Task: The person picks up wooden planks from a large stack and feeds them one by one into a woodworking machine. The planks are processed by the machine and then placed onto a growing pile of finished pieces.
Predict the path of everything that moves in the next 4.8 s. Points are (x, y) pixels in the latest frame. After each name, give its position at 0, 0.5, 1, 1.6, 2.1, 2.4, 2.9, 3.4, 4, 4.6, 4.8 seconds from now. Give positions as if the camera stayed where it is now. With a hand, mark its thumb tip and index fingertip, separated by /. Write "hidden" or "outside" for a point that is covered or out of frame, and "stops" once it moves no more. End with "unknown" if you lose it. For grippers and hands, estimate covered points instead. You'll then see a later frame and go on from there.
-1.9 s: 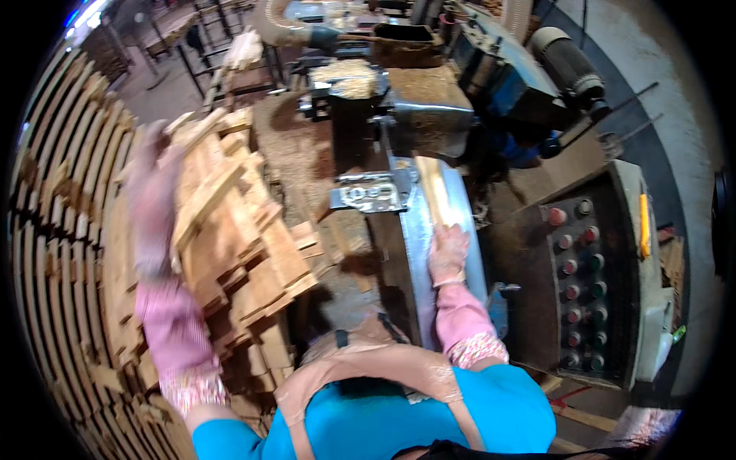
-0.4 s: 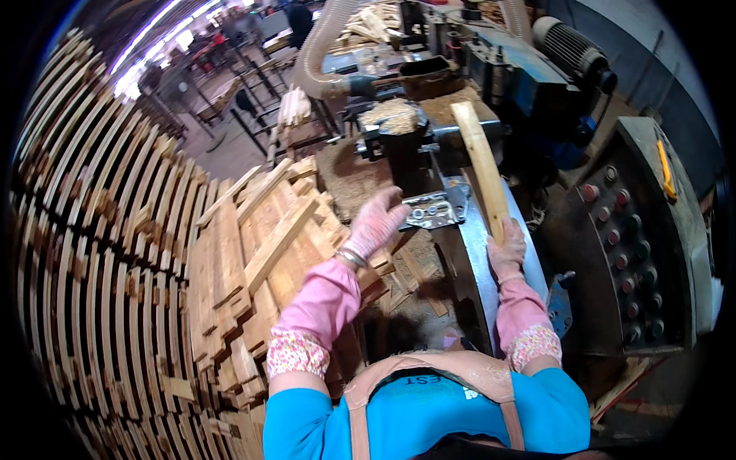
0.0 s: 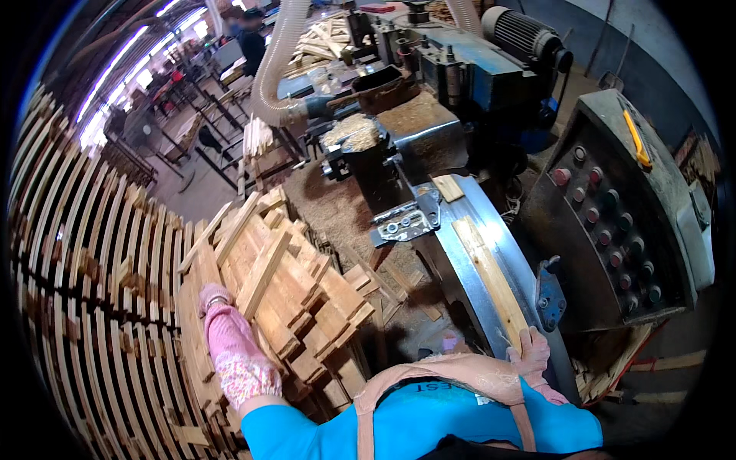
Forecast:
wooden plank: (491, 279) (464, 208) (451, 186) (451, 186) (451, 186) hidden hidden hidden hidden hidden hidden
wooden plank: (207, 271) (238, 224) (481, 266) (462, 194) (486, 251) (468, 216) (455, 199) (455, 199) (455, 199) hidden hidden
wooden plank: hidden hidden hidden (207, 294) (204, 263) (226, 250) (468, 245) (467, 185) (486, 270) (460, 220) (460, 220)
wooden plank: hidden hidden hidden hidden hidden hidden hidden (198, 318) (195, 294) (243, 208) (338, 164)
left hand: (230, 300)/(210, 290) (239, 228)/(239, 228) (441, 278)/(433, 257) (361, 225)/(344, 205) (216, 298)/(207, 300) (225, 247)/(227, 242) (470, 281)/(476, 274) (440, 268)/(433, 243) (221, 332)/(200, 320) (272, 223)/(260, 201) (401, 217)/(378, 198)
right hand: (511, 349)/(524, 331) (469, 250)/(473, 237) (498, 353)/(511, 328) (482, 265)/(496, 240) (506, 320)/(517, 300) (479, 261)/(483, 246) (481, 327)/(490, 304) (485, 255)/(499, 232) (512, 341)/(522, 324) (448, 233)/(453, 219) (417, 278)/(429, 236)

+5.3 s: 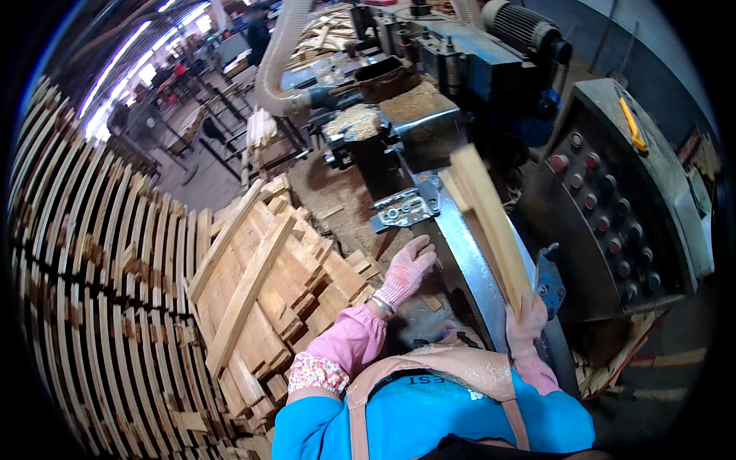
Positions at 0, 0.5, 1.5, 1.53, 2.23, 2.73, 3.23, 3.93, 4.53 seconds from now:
wooden plank: (492, 230) (467, 226) (458, 192) (458, 192) (458, 192) (458, 192) hidden hidden hidden
wooden plank: (251, 294) (251, 294) (346, 167) (355, 167) (482, 158) (494, 274) (465, 203) (440, 175) (440, 175)
wooden plank: (225, 239) (225, 239) (225, 239) (225, 239) (225, 239) (239, 217) (240, 220) (479, 249) (469, 149)
left hand: (433, 255)/(427, 239) (230, 264)/(215, 260) (375, 197)/(370, 185) (392, 206)/(387, 193) (341, 220)/(335, 206) (226, 243)/(208, 239) (237, 252)/(223, 246) (362, 267)/(353, 263) (348, 373)/(347, 354)
right hand: (509, 310)/(526, 288) (503, 295)/(509, 274) (406, 275)/(414, 230) (419, 280)/(429, 237) (492, 248)/(505, 233) (515, 359)/(524, 346) (482, 259)/(495, 246) (495, 325)/(511, 297) (478, 230)/(495, 211)

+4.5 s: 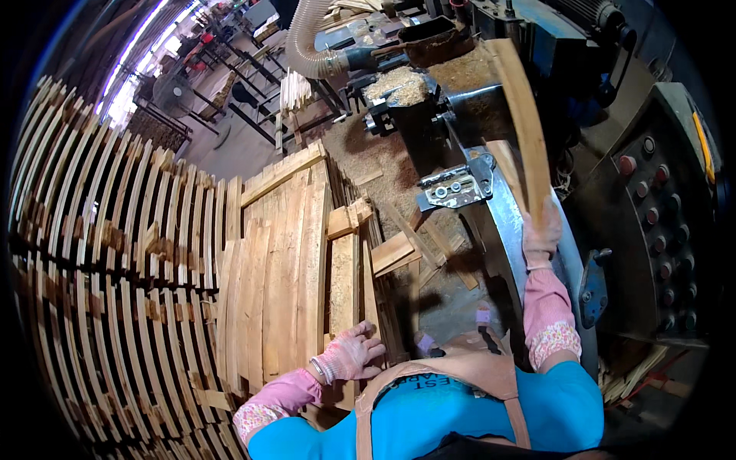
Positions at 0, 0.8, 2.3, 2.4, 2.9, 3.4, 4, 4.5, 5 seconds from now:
wooden plank: (526, 129) (519, 189) hidden (504, 154) hidden hidden hidden hidden hidden
wooden plank: (313, 270) (308, 227) (534, 241) (545, 276) (516, 182) (509, 158) (509, 158) (509, 158) hidden
wooden plank: hidden hidden (292, 245) (296, 241) (311, 237) (522, 229) (502, 155) (543, 263) (520, 187)
wooden plank: hidden hidden hidden hidden hidden (282, 302) (282, 302) (279, 273) (266, 211)
left hand: (379, 364)/(380, 344) (316, 278)/(301, 265) (312, 279)/(294, 258) (309, 284)/(292, 262) (314, 239)/(296, 218) (506, 248)/(504, 232) (448, 244)/(434, 220) (286, 297)/(267, 278) (282, 248)/(266, 233)
right hand: (528, 218)/(548, 200) (529, 248)/(536, 230) (545, 333)/(560, 313) (551, 350)/(567, 335) (514, 233)/(520, 216) (533, 333)/(551, 303) (529, 242)/(545, 217) (550, 342)/(566, 327) (528, 246)/(534, 233)

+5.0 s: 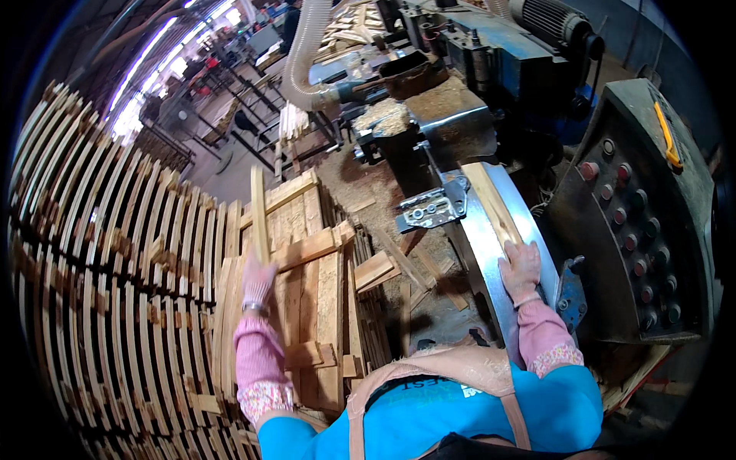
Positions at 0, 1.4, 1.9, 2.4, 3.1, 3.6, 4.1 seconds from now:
wooden plank: (260, 228) (499, 239) (494, 209) (483, 185) (483, 185) (483, 185) hidden
wooden plank: hidden hidden (249, 270) (377, 180) (482, 160) (525, 278) (490, 202)
wooden plank: hidden hidden hidden (221, 323) (221, 323) (229, 300) (227, 300)
left hand: (273, 262)/(260, 248) (292, 276)/(270, 262) (258, 305)/(244, 297) (388, 190)/(389, 185) (345, 238)/(337, 229) (223, 318)/(221, 330) (227, 290)/(231, 294)
right hand: (503, 260)/(508, 247) (519, 317)/(535, 296) (505, 272)/(513, 253) (431, 291)/(443, 247) (509, 242)/(523, 221) (536, 357)/(556, 337) (501, 250)/(508, 239)

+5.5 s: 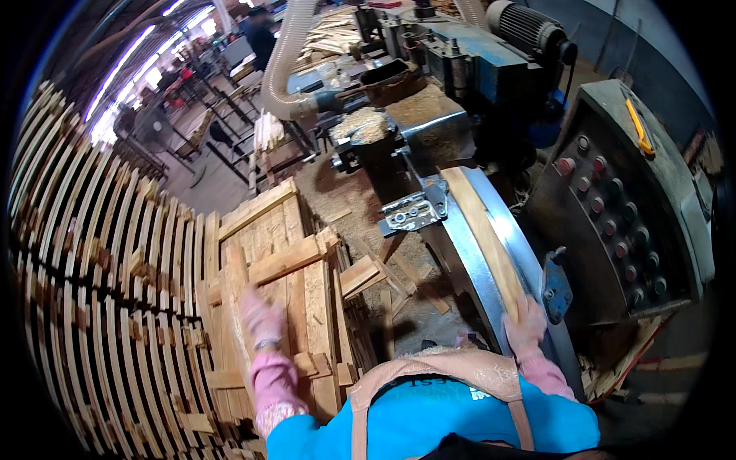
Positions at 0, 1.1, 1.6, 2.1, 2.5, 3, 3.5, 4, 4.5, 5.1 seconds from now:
wooden plank: (485, 242) (494, 203) (494, 203) (494, 203) hidden hidden hidden hidden hidden hidden
wooden plank: (241, 299) (445, 218) (489, 197) (495, 236) (478, 218) (473, 203) (473, 203) hidden hidden hidden
wooden plank: hidden (247, 339) (247, 339) (247, 339) (237, 300) (350, 192) (500, 219) (484, 236) (494, 245) (478, 207)
wooden plank: (274, 264) (274, 264) (274, 264) (274, 264) (274, 264) (274, 264) (274, 264) (270, 267) (274, 293) (315, 220)
left hand: (282, 300)/(262, 287) (439, 243)/(437, 237) (435, 284)/(431, 274) (338, 286)/(322, 269) (251, 334)/(232, 322) (373, 196)/(372, 190) (377, 249)/(373, 241) (262, 251)/(244, 266) (262, 277)/(246, 278) (306, 213)/(277, 188)
right hand: (509, 316)/(522, 293) (469, 306)/(481, 275) (506, 278)/(521, 258) (508, 315)/(520, 296) (503, 275)/(507, 264) (414, 295)/(420, 249) (508, 306)/(528, 283) (508, 312)/(519, 290) (517, 332)/(527, 326) (461, 249)/(466, 234)

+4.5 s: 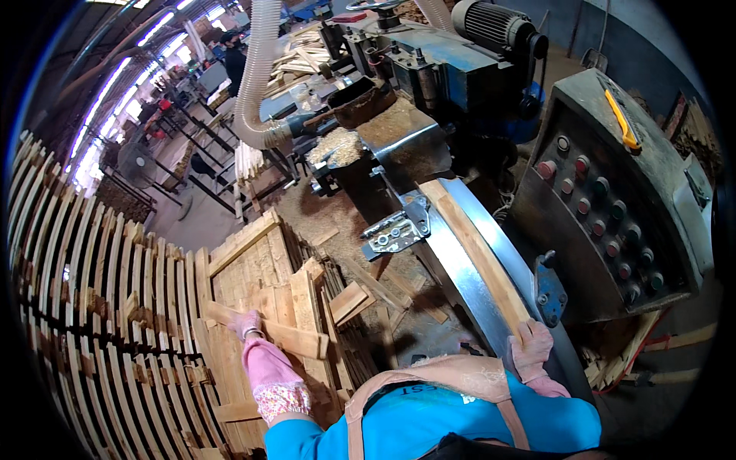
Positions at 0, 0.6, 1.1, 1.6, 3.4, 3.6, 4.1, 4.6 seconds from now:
wooden plank: (477, 259) (456, 222) (431, 197) hidden hidden hidden hidden hidden
wooden plank: (267, 330) (287, 266) (478, 285) (434, 191) (453, 271) (453, 271) (453, 271) hidden
wooden plank: (240, 412) (240, 412) (240, 412) (240, 412) (499, 252) (451, 212) (496, 299) (456, 231)
wooden plank: hidden hidden (290, 361) (290, 361) (290, 361) (290, 361) (290, 361) (281, 318)
left hand: (254, 314)/(238, 316) (283, 252)/(251, 230) (356, 264)/(335, 246) (273, 314)/(252, 313) (390, 294)/(381, 282) (394, 279)/(378, 262) (331, 346)/(305, 330) (310, 305)/(293, 289)
right hand: (514, 338)/(523, 331) (445, 265)/(449, 248) (505, 354)/(520, 322) (468, 255)/(482, 227) (504, 312)/(525, 290) (471, 264)/(486, 238) (517, 336)/(523, 322) (460, 251)/(464, 240)

